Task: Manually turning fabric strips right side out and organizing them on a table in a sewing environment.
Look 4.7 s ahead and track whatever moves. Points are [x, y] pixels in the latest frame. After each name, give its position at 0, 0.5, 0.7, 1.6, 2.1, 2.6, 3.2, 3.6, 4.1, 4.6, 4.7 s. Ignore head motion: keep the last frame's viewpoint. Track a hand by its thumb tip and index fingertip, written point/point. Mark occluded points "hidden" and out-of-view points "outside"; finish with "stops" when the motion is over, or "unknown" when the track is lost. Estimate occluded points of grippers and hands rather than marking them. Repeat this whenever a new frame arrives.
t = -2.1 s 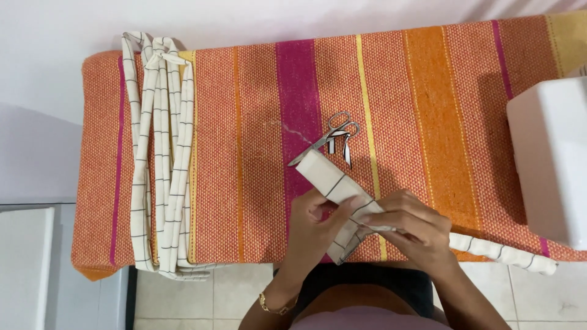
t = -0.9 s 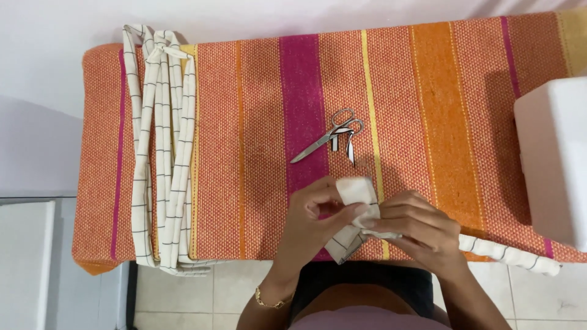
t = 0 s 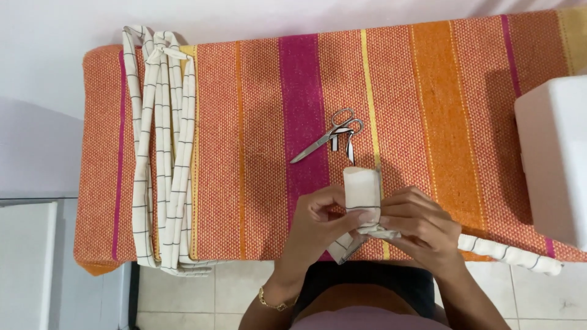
white checked fabric strip: [370, 225] [370, 224] [372, 225] [370, 223] [366, 221] [369, 225] [370, 228] [368, 230] [371, 231] [375, 218] [371, 212]
left hand: [369, 219]/[365, 212] [356, 223]/[362, 205] [365, 221]/[364, 212] [371, 215]/[375, 203] [378, 230]/[373, 222] [366, 224]/[365, 212] [369, 225]/[365, 219] [375, 231]/[376, 225] [356, 224]/[361, 213] [358, 212]/[356, 205] [348, 205]/[346, 199]
right hand: [372, 238]/[382, 221] [372, 235]/[378, 216] [369, 229]/[380, 214] [375, 232]/[376, 218] [372, 234]/[375, 216] [374, 243]/[371, 228] [368, 246]/[383, 230] [371, 234]/[381, 213] [376, 243]/[382, 230] [361, 230]/[363, 222] [370, 228]/[372, 240]

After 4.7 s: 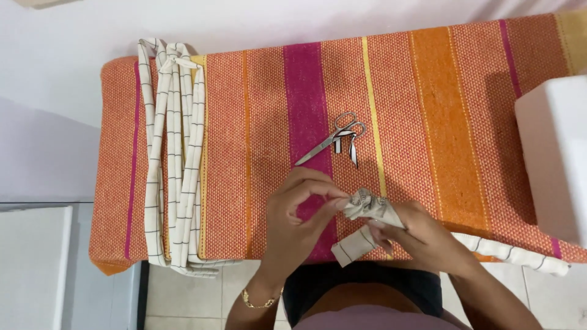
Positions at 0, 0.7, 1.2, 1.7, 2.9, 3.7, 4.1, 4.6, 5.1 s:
white checked fabric strip: [372, 210] [358, 183] [385, 164] [312, 169] [282, 175] [358, 140] [365, 150] [325, 148] [360, 137]
left hand: [349, 202]/[347, 197] [188, 95]/[193, 96] [291, 89]/[307, 88] [143, 52]/[141, 47] outside/[102, 53] [250, 84]/[295, 88] [320, 127]/[360, 140] [248, 75]/[262, 80] [334, 107]/[379, 96]
right hand: [373, 227]/[374, 239] [470, 257]/[486, 292] [411, 241]/[394, 204] [423, 258]/[417, 238] [272, 196]/[263, 159] [387, 203]/[383, 210] [394, 200]/[387, 195] [391, 220]/[394, 219] [411, 225]/[422, 194]

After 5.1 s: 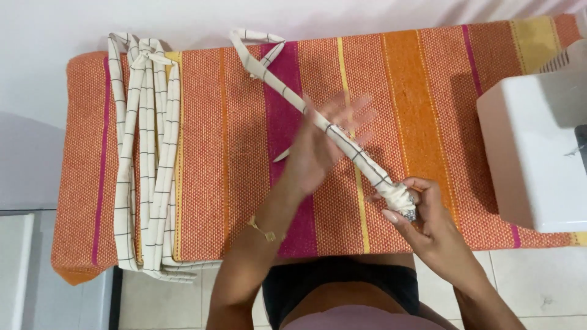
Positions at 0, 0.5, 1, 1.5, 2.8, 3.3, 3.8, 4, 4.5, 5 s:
white checked fabric strip: [335, 134] [301, 126] [318, 159] [297, 145] [222, 155] [227, 167] [285, 224] [277, 219] [288, 167] [242, 151]
left hand: [308, 103]/[352, 94] [312, 116]/[323, 138] [277, 103]/[291, 120] [235, 96]/[260, 90] [135, 77]/[147, 74] [258, 204]/[262, 200] [253, 207]/[254, 217] [188, 179]/[192, 195] [229, 166]/[234, 134] [350, 239]/[353, 244]
right hand: [385, 218]/[395, 188] [351, 200]/[365, 221] [375, 234]/[366, 252] [347, 204]/[331, 212] [530, 268]/[516, 262] [276, 206]/[277, 195] [414, 224]/[402, 228] [460, 239]/[450, 234] [427, 244]/[435, 216] [398, 259]/[398, 245]

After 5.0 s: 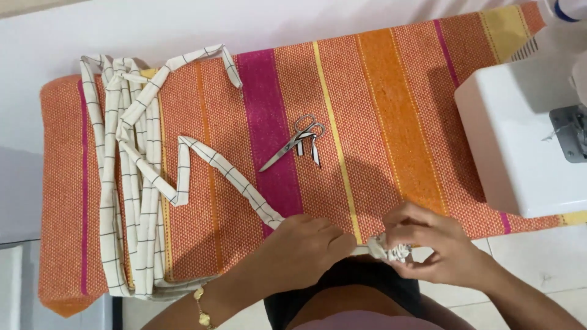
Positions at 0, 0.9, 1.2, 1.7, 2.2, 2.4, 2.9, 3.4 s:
white checked fabric strip: [220, 165] [222, 160] [224, 158] [226, 159] [227, 154] [226, 154] [228, 172] [225, 163]
left hand: [338, 243]/[340, 248] [347, 228]/[336, 238] [349, 228]/[341, 234] [353, 233]/[345, 231] [358, 242]/[334, 241] [356, 251]/[323, 250] [266, 244]/[251, 249] [339, 226]/[333, 168]
right hand: [386, 259]/[385, 245] [406, 240]/[412, 217] [396, 231]/[393, 216] [388, 226]/[388, 213] [367, 256]/[352, 230] [375, 248]/[365, 245] [458, 233]/[466, 219] [390, 225]/[395, 209]

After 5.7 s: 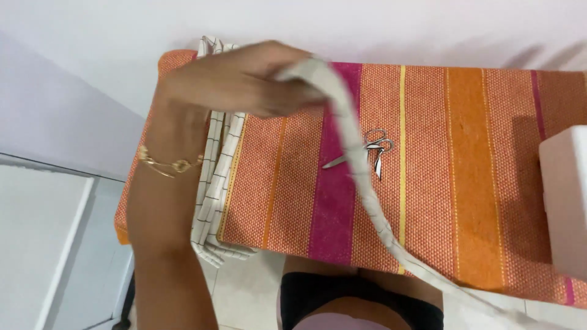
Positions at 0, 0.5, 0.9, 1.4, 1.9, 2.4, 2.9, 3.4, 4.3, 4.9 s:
white checked fabric strip: [360, 170] [486, 38] [450, 84] [411, 118] [418, 117] [430, 114] stops
small metal safety pin: hidden hidden hidden hidden [432, 203] [446, 218] [435, 199] [424, 193] [403, 183] [409, 191]
left hand: [320, 101]/[333, 120] [332, 70]/[285, 66] [273, 134]/[279, 151] [338, 141]/[354, 160] [359, 188]/[350, 180] [415, 220]/[429, 232] [411, 220]/[419, 207] [401, 211]/[403, 206] [402, 202]/[422, 195] [392, 203]/[392, 202]

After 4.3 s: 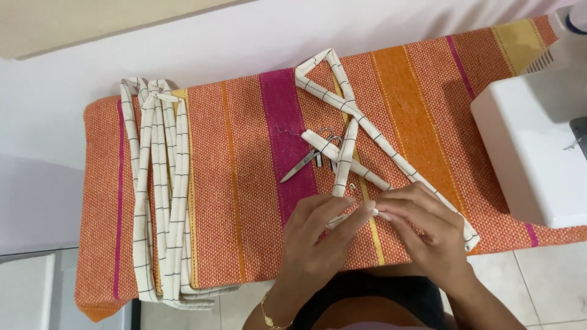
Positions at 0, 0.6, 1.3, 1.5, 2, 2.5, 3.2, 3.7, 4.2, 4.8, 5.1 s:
small metal safety pin: [353, 190] [361, 196] [371, 205] [374, 207] [378, 206] [388, 224] [380, 196] [377, 191] [398, 175] [422, 155] [422, 155]
left hand: [356, 211]/[370, 203] [347, 215]/[347, 214] [369, 217]/[367, 216] [369, 218]/[368, 215] [369, 222]/[374, 217] [379, 233]/[384, 230] [368, 211]/[375, 203] [373, 210]/[375, 199] [360, 214]/[357, 208] [360, 215]/[369, 201] [364, 218]/[373, 205]
right hand: [378, 218]/[372, 206] [388, 210]/[377, 205] [374, 217]/[368, 199] [368, 219]/[363, 207] [374, 214]/[373, 212] [380, 236]/[384, 228] [379, 201]/[383, 188] [378, 201]/[381, 185] [428, 148]/[426, 134] [386, 225]/[381, 210] [384, 231]/[379, 212]

